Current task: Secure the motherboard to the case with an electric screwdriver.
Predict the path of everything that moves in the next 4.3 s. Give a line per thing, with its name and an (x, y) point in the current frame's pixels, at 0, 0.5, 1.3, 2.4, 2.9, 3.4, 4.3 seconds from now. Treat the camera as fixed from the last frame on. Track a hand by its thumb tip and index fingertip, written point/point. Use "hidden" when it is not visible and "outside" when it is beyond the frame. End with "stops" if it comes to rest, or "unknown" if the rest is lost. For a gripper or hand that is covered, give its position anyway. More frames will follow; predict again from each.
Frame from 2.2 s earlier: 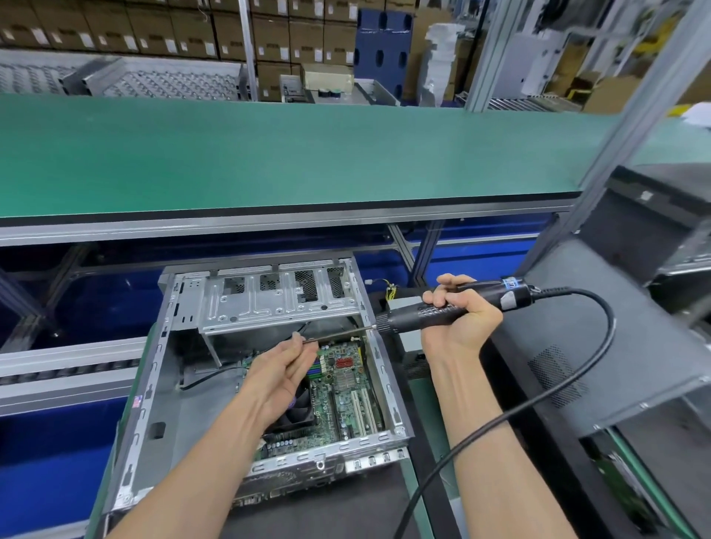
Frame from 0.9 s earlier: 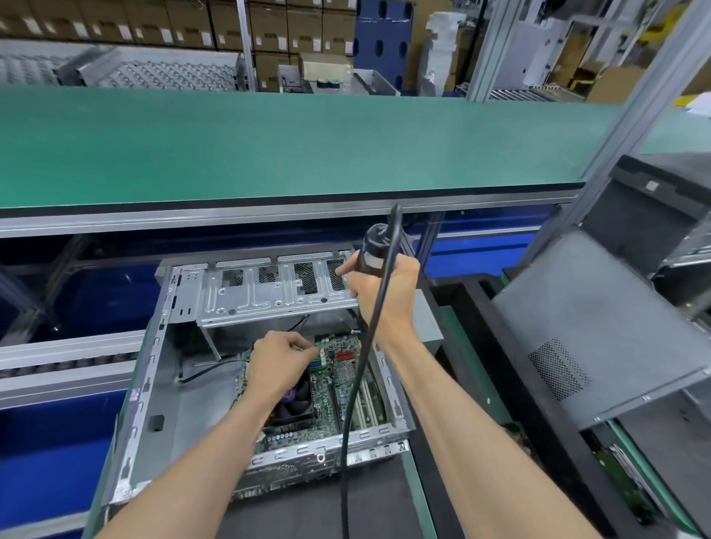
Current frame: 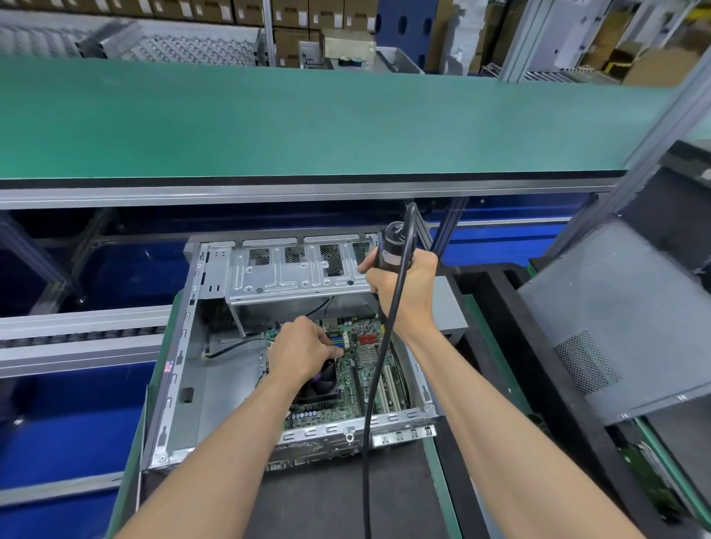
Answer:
black corded electric screwdriver: (392, 258) (382, 258) (368, 260) (369, 262) (405, 271) (414, 300) (424, 296)
small screws: hidden hidden hidden hidden hidden (239, 353) (247, 366)
left hand: (345, 348)/(331, 353) (345, 346)/(330, 353) (341, 348)/(330, 354) (341, 347)/(327, 355) (282, 309)/(290, 327) (226, 319)/(250, 308) (269, 323)/(280, 328)
right hand: (367, 272)/(360, 267) (362, 275)/(353, 270) (348, 280)/(338, 275) (350, 282)/(340, 278) (375, 279)/(374, 263) (412, 286)/(420, 275) (421, 281)/(432, 273)

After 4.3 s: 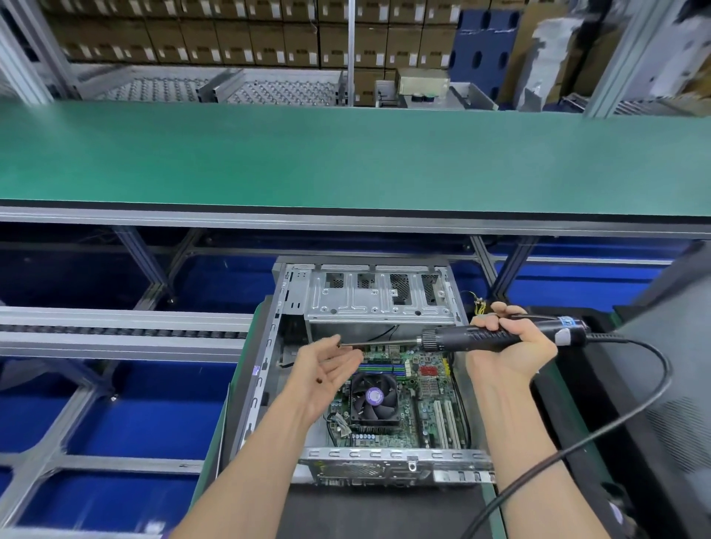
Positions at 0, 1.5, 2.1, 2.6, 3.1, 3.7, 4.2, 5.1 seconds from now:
black corded electric screwdriver: (498, 336) (559, 321) (570, 310) (549, 312) (516, 318) (492, 315) (458, 304) (416, 276)
open metal computer case with motherboard: (364, 369) (368, 368) (378, 372) (379, 372) (377, 376) (354, 369) (352, 362) (372, 398)
left hand: (341, 342)/(350, 348) (366, 305)/(360, 314) (386, 317)/(379, 314) (338, 340)/(344, 353) (301, 393)/(235, 405) (267, 386)/(263, 387) (255, 362)/(255, 356) (291, 327)/(313, 300)
right hand: (495, 321)/(507, 314) (558, 304)/(568, 297) (564, 294)/(581, 287) (547, 299)/(556, 289) (503, 302)/(519, 297) (478, 301)/(492, 295) (440, 294)/(452, 282) (388, 282)/(390, 272)

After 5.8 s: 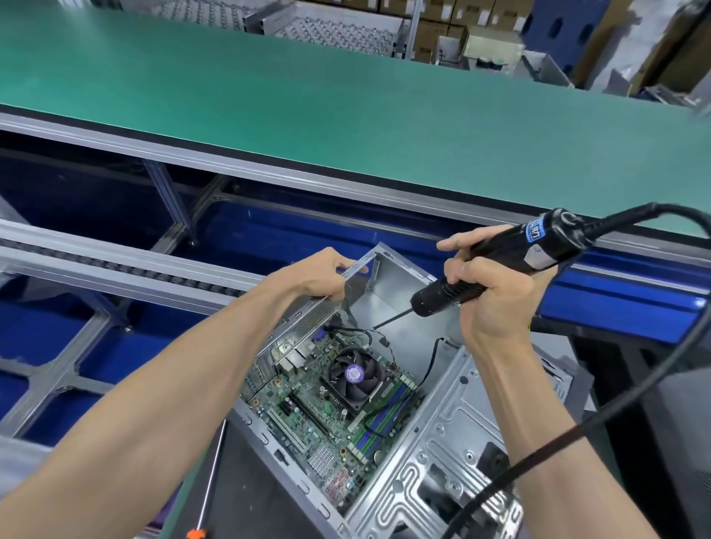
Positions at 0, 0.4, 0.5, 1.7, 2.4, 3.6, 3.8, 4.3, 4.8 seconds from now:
black corded electric screwdriver: (497, 263) (491, 263) (489, 265) (448, 273) (447, 269) (445, 272) (491, 288) (593, 337) (565, 359)
open metal computer case with motherboard: (400, 406) (400, 406) (399, 410) (426, 428) (428, 420) (432, 430) stops
left hand: (327, 295)/(368, 273) (327, 297)/(366, 277) (331, 300)/(370, 278) (356, 300)/(349, 314) (356, 299)/(350, 311) (340, 281)/(336, 304) (322, 295)/(322, 327) (336, 336)/(350, 313) (343, 375)/(357, 313)
right hand: (453, 267)/(458, 252) (449, 268)/(453, 254) (448, 271)/(452, 255) (417, 284)/(415, 271) (414, 281)/(414, 267) (415, 287)/(409, 268) (456, 288)/(465, 271) (585, 321)/(608, 309) (567, 344)/(583, 330)

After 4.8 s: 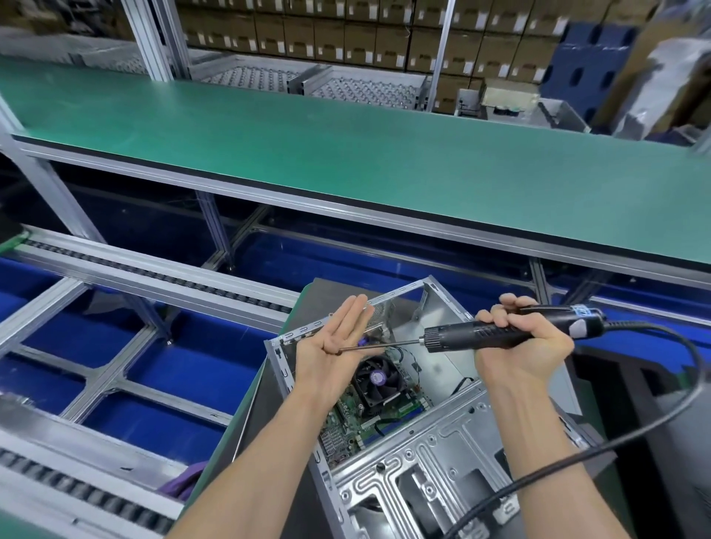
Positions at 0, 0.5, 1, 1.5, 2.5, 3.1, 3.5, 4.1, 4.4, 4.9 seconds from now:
black corded electric screwdriver: (509, 330) (534, 324) (536, 321) (532, 319) (467, 280) (360, 303) (346, 303) (327, 293) (324, 294) (386, 314)
small screws: (334, 351) (339, 367) hidden hidden hidden hidden hidden hidden hidden hidden
left hand: (347, 351)/(361, 306) (352, 333)/(376, 327) (361, 331)/(366, 326) (360, 328)/(366, 320) (303, 306)/(316, 315) (326, 322)/(311, 327) (323, 321)/(309, 327) (314, 323)/(309, 324) stops
right hand: (510, 319)/(520, 307) (531, 313)/(549, 302) (538, 311)/(551, 299) (531, 307)/(543, 294) (436, 276)/(445, 265) (337, 312)/(329, 297) (322, 314)/(317, 300) (306, 313)/(295, 298) (302, 314)/(299, 306) (359, 318)/(362, 303)

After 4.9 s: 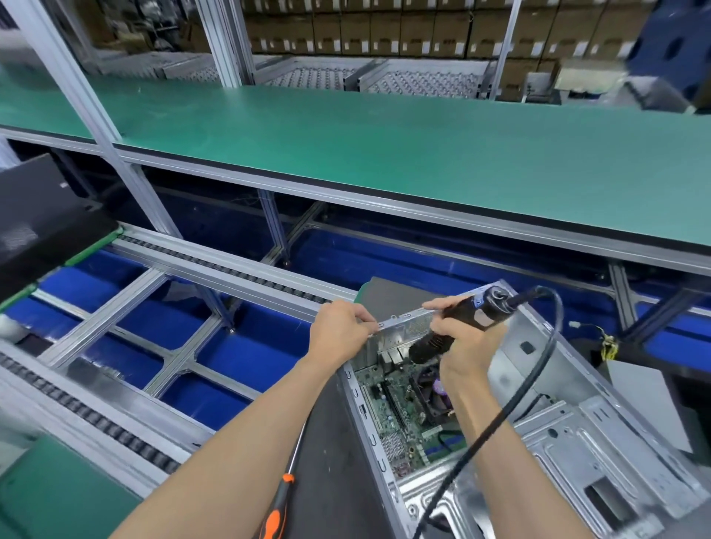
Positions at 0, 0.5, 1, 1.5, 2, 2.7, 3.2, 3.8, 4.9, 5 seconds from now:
black corded electric screwdriver: (461, 321) (514, 372) (496, 371) (496, 373) (495, 369) (493, 367) (500, 361) (553, 340) (403, 316) (385, 312)
left hand: (376, 323)/(375, 328) (312, 300)/(319, 311) (308, 292)/(342, 293) (340, 323)/(344, 332) (336, 328)/(338, 329) (341, 323)/(342, 331) (341, 318)/(347, 325) (346, 331)/(354, 329) (356, 335)/(358, 329) (353, 336)/(357, 330)
right hand: (430, 324)/(435, 308) (524, 352)/(537, 346) (503, 354)/(516, 348) (504, 358)/(519, 353) (501, 353)/(515, 349) (498, 349)/(512, 345) (506, 343)/(520, 341) (539, 322)/(557, 312) (377, 325)/(376, 309) (360, 330)/(357, 316)

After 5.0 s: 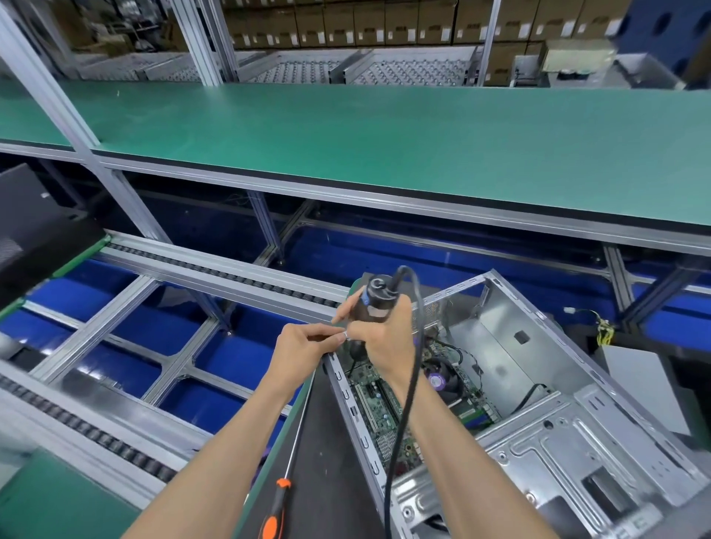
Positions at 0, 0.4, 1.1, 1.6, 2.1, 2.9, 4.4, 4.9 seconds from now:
black corded electric screwdriver: (370, 311) (339, 310) (338, 310) (340, 309) (352, 305) (348, 307) (324, 433) (329, 424)
orange-handled manual screwdriver: (283, 485) (283, 485) (283, 485) (283, 485) (283, 485) (283, 485) (258, 442) (288, 369)
left hand: (342, 337)/(346, 330) (327, 348)/(347, 326) (346, 363)/(347, 339) (346, 363)/(348, 338) (349, 364)/(348, 334) (351, 360)/(345, 335) (277, 390)/(274, 404) (367, 328)/(349, 346)
right hand: (346, 332)/(341, 318) (319, 326)/(311, 317) (318, 324)/(318, 317) (318, 325)/(316, 319) (331, 323)/(328, 315) (324, 327)/(319, 316) (323, 453)/(305, 450) (336, 432)/(315, 439)

